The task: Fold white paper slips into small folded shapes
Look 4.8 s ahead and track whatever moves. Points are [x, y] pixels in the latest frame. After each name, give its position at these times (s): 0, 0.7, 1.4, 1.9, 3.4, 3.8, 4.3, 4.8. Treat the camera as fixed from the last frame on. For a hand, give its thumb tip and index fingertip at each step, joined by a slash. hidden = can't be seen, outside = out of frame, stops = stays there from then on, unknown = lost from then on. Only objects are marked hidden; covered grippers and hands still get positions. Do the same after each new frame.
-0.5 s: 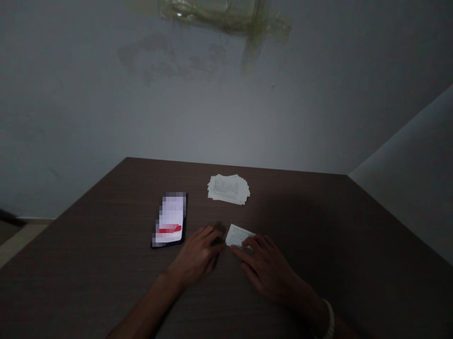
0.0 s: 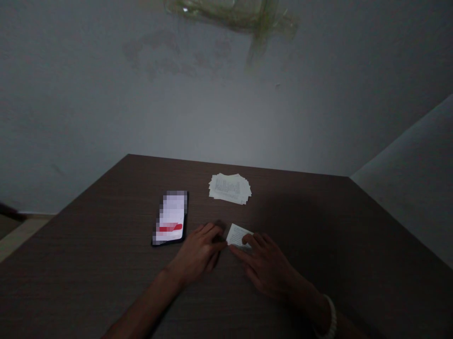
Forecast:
small white printed paper slip: [240, 236] [239, 240] [234, 240] [233, 241] [230, 251] [230, 251] [231, 254] [231, 255]
left hand: [219, 250]/[229, 249] [223, 252]/[226, 253] [224, 246]/[229, 240] [224, 251]/[228, 241] [221, 252]/[229, 229] [221, 251]/[229, 234] [227, 270]/[232, 253] [227, 266]/[232, 256]
right hand: [247, 266]/[230, 248] [265, 255]/[255, 250] [242, 247]/[236, 233] [243, 244]/[239, 234] [243, 251]/[236, 237] [242, 251]/[239, 230] [242, 248]/[240, 244] [249, 250]/[237, 251]

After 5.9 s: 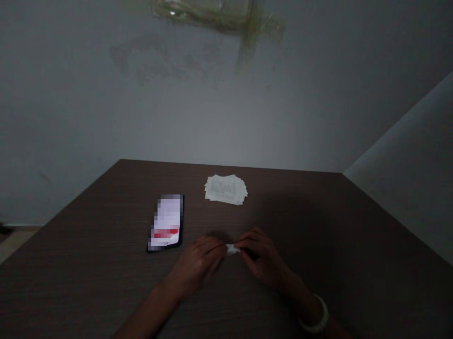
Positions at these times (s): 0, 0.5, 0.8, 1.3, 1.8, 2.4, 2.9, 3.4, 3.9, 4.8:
small white printed paper slip: [231, 250] [234, 248] [237, 250] [234, 257] [236, 257] [237, 258] [238, 260] [238, 261] [237, 261] [237, 267]
left hand: [222, 254]/[230, 253] [228, 250]/[229, 254] [230, 252]/[231, 255] [229, 249]/[231, 249] [230, 248]/[230, 253] [230, 249]/[230, 251] [231, 251]/[231, 252] [231, 250]/[231, 255] [231, 250]/[232, 254] [232, 255]/[237, 263]
right hand: [242, 249]/[234, 249] [242, 245]/[240, 237] [242, 245]/[239, 236] [239, 249]/[235, 240] [238, 246]/[235, 244] [239, 246]/[237, 249] [240, 246]/[238, 250] [240, 247]/[238, 250] [239, 248]/[239, 250] [236, 257]/[237, 257]

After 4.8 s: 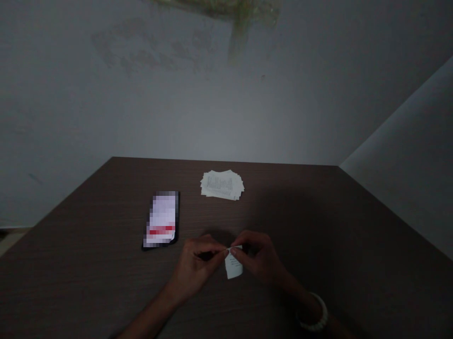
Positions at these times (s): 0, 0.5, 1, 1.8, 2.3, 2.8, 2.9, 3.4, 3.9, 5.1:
small white printed paper slip: [234, 262] [232, 263] [231, 257] [232, 259] [230, 259] [231, 256] [230, 254] [230, 251] [228, 257] [230, 253]
left hand: [228, 250]/[233, 258] [226, 249]/[230, 255] [224, 246]/[226, 249] [226, 246]/[229, 252] [226, 245]/[228, 252] [224, 244]/[225, 250] [223, 243]/[225, 247] [221, 240]/[223, 246] [223, 245]/[226, 251] [219, 255]/[222, 248]
right hand: [233, 252]/[233, 252] [235, 248]/[236, 251] [234, 247]/[236, 249] [236, 245]/[237, 248] [234, 246]/[234, 251] [234, 247]/[234, 250] [234, 247]/[233, 249] [235, 247]/[236, 249] [234, 251]/[233, 253] [237, 248]/[224, 245]

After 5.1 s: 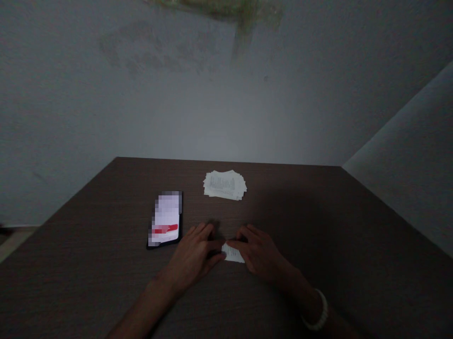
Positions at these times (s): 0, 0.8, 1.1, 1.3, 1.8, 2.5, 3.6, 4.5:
left hand: [222, 255]/[226, 247] [221, 255]/[225, 245] [224, 254]/[224, 249] [224, 254]/[225, 246] [223, 250]/[225, 242] [224, 243]/[223, 243] [212, 243]/[220, 239] [228, 267]/[230, 246]
right hand: [240, 248]/[227, 245] [256, 249]/[245, 243] [240, 255]/[235, 248] [242, 252]/[236, 244] [241, 252]/[227, 240] [242, 243]/[241, 243] [243, 254]/[222, 241] [244, 243]/[235, 239]

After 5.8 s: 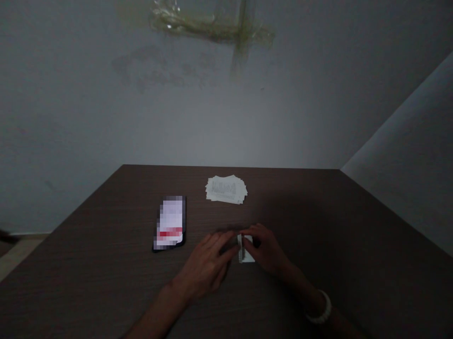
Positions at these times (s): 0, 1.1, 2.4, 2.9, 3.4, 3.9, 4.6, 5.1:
small white printed paper slip: [246, 249] [237, 248] [238, 249] [236, 244] [233, 246] stops
left hand: [223, 260]/[241, 248] [227, 262]/[235, 266] [225, 264]/[232, 271] [226, 261]/[234, 266] [225, 261]/[235, 265] [222, 252]/[227, 243] [228, 254]/[232, 251] [228, 254]/[232, 252]
right hand: [244, 239]/[239, 237] [245, 255]/[242, 250] [243, 258]/[237, 241] [248, 247]/[243, 233] [247, 257]/[242, 252] [241, 255]/[237, 248] [245, 253]/[236, 251] [241, 247]/[238, 248]

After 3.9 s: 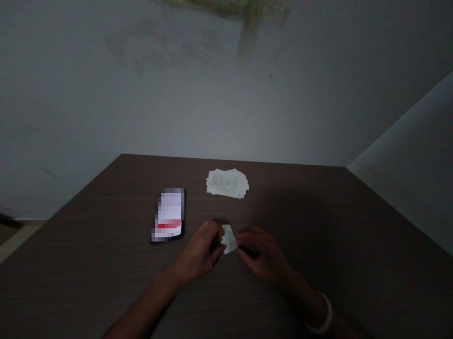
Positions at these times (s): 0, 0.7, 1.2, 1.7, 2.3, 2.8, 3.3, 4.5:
left hand: [221, 247]/[226, 238] [227, 248]/[231, 246] [227, 249]/[231, 246] [225, 250]/[232, 246] [225, 255]/[232, 244] [227, 251]/[230, 248] [228, 255]/[225, 251] [225, 258]/[232, 261]
right hand: [240, 250]/[236, 243] [244, 249]/[235, 246] [240, 242]/[237, 243] [239, 244]/[235, 241] [241, 248]/[236, 240] [238, 253]/[235, 249] [243, 245]/[239, 247] [246, 241]/[239, 227]

